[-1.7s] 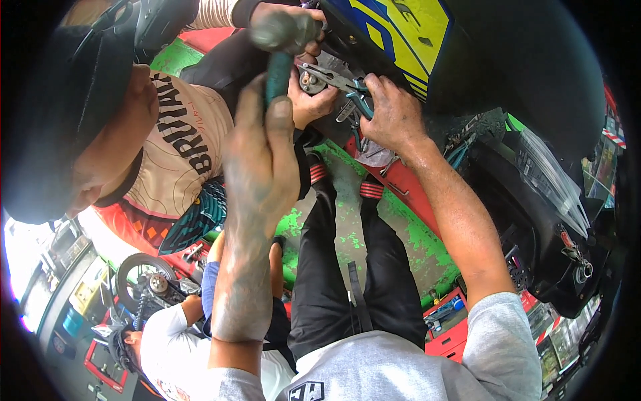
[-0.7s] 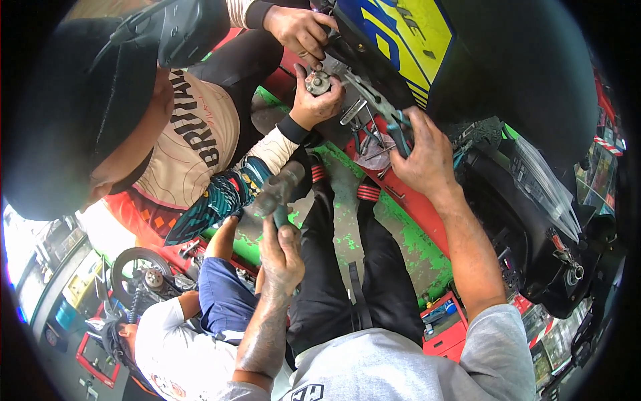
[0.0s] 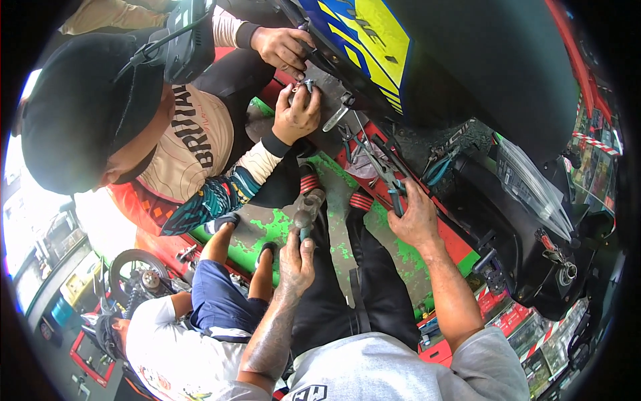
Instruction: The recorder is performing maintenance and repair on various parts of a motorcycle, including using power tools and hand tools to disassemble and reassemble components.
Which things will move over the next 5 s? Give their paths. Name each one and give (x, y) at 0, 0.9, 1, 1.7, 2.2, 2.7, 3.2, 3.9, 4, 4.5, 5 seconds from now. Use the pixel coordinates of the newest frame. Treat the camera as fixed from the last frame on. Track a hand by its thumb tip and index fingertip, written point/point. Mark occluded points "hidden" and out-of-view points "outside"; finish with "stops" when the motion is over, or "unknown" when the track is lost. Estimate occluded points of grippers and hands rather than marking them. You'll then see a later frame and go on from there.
hammer with teal handle: (304, 231) (313, 252) (314, 254) (322, 247) (327, 241) (295, 171) (325, 191) (383, 161) (390, 157) (419, 142) (419, 142)
long-nose pliers with teal grips: (387, 175) (399, 183) (401, 186) (397, 215) (399, 238) (404, 231) (418, 224) (417, 257) (417, 259) (407, 243) (411, 256)
left hand: (307, 238)/(304, 227) (318, 258)/(324, 261) (319, 261)/(325, 263) (336, 267)/(331, 259) (334, 265)/(327, 257) (314, 193)/(303, 181) (335, 217)/(324, 200) (427, 153)/(427, 146) (429, 151)/(429, 144) (401, 216)/(401, 204) (394, 215)/(391, 207)
right hand: (393, 208)/(403, 182) (403, 211)/(413, 180) (405, 214)/(415, 181) (398, 243)/(410, 219) (398, 264)/(412, 239) (403, 258)/(416, 233) (416, 248)/(428, 223) (405, 273)/(416, 260) (405, 274)/(417, 260) (402, 266)/(414, 244) (407, 278)/(416, 253)

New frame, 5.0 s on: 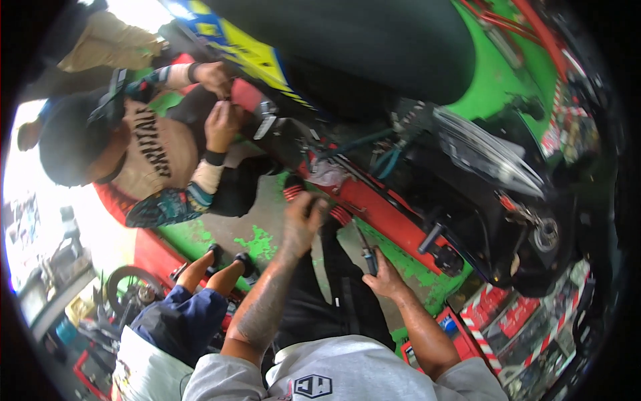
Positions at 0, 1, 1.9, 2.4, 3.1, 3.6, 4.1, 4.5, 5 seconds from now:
long-nose pliers with teal grips: (367, 251) (371, 197) hidden hidden hidden hidden hidden hidden hidden
left hand: (327, 205)/(324, 198) (298, 230)/(296, 223) (342, 145)/(346, 141) (338, 147)/(335, 140) (423, 356)/(424, 352) (449, 304)/(450, 295) (485, 292)/(484, 286) (446, 294)/(440, 290) (513, 243)/(508, 238)
right hand: (365, 274)/(372, 248) (356, 211)/(374, 202) (351, 316)/(361, 312) (355, 346)/(360, 343) (418, 358)/(417, 351) (457, 365)/(455, 360) (482, 395)/(478, 396) (512, 358)/(513, 355) (520, 285)/(517, 284)

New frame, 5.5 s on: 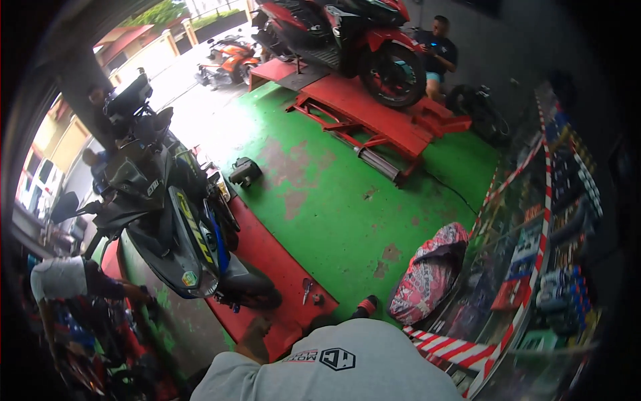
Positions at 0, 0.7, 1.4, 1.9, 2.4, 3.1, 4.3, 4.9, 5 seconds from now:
left hand: (274, 323)/(274, 323) (339, 235)/(335, 235) (455, 134)/(450, 132) (462, 123)/(454, 123) (449, 106)/(442, 108) (417, 87)/(411, 91) (335, 49)/(330, 54) (318, 48)/(318, 56) (318, 49)/(319, 56)
right hand: (408, 345)/(405, 349) (462, 216)/(461, 219) (490, 215)/(489, 217) (498, 150)/(498, 152) (489, 135)/(491, 139) (422, 71)/(421, 74) (321, 42)/(320, 45) (288, 46)/(289, 51) (288, 47)/(289, 53)

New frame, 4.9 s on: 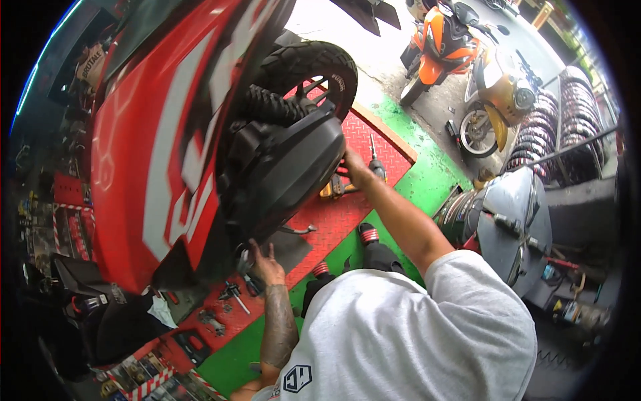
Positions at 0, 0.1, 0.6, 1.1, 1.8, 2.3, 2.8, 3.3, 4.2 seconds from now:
yellow and black cordless impact wrench: (359, 182) (359, 182) (359, 182) (359, 182) (359, 182) (357, 184) (359, 188) (344, 275) (286, 292)
left hand: (250, 242)/(244, 239) (245, 242)/(239, 240) (224, 250)/(227, 244) (229, 248)/(229, 247) (337, 261)/(336, 246) (355, 191)/(360, 172) (364, 179)/(363, 167) (340, 273)/(323, 263) (308, 294)/(286, 296)
right hand: (339, 142)/(331, 149) (331, 143)/(321, 153) (325, 153)/(316, 159) (325, 153)/(317, 161) (384, 155)/(384, 149) (389, 154)/(386, 147) (385, 149)/(382, 140) stops

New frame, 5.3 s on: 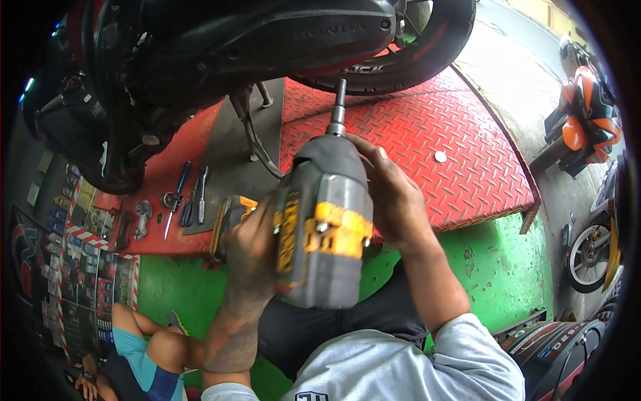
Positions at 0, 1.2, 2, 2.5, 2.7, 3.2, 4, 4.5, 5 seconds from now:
yellow and black cordless impact wrench: (309, 226) (331, 185) (407, 208) (408, 179) stops
left hand: (304, 235)/(283, 186) (332, 187)/(325, 134) (414, 202)/(416, 157) (424, 152)/(405, 134) (377, 94)/(365, 114) (344, 93)/(339, 95) (268, 87)/(251, 87) (260, 89)/(254, 91) (265, 90)/(251, 86)
right hand: (388, 150)/(354, 139) (375, 140)/(365, 105) (493, 132)/(489, 107) outside outside outside outside outside outside

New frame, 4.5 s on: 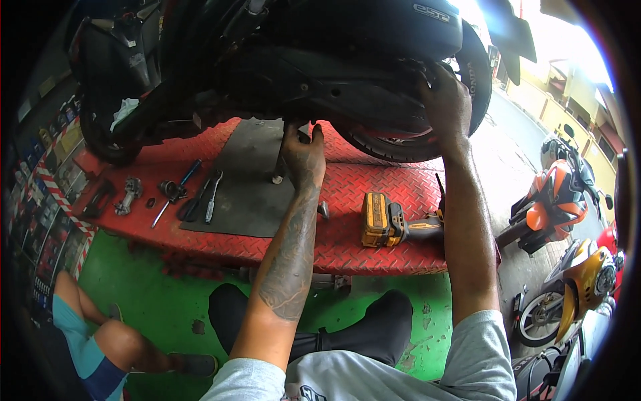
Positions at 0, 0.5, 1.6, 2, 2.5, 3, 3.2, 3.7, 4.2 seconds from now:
handful of small metal bolts: hidden hidden hidden hidden hidden (387, 127) (345, 208) (333, 213) (331, 241)
left hand: (315, 125)/(308, 124) (318, 127)/(308, 119) (321, 124)/(308, 118) (323, 121)/(315, 122) (271, 104)/(282, 107) (301, 42)/(288, 48) (306, 102)/(297, 108) (320, 172)/(309, 162) (288, 111)/(278, 111)
right hand: (419, 75)/(425, 64) (422, 72)/(425, 63) (349, 50)/(370, 50) (346, 49)/(363, 45) (353, 49)/(360, 49) (407, 116)/(393, 117) (359, 185)/(346, 185) (340, 200)/(331, 199) (339, 213)/(339, 236)

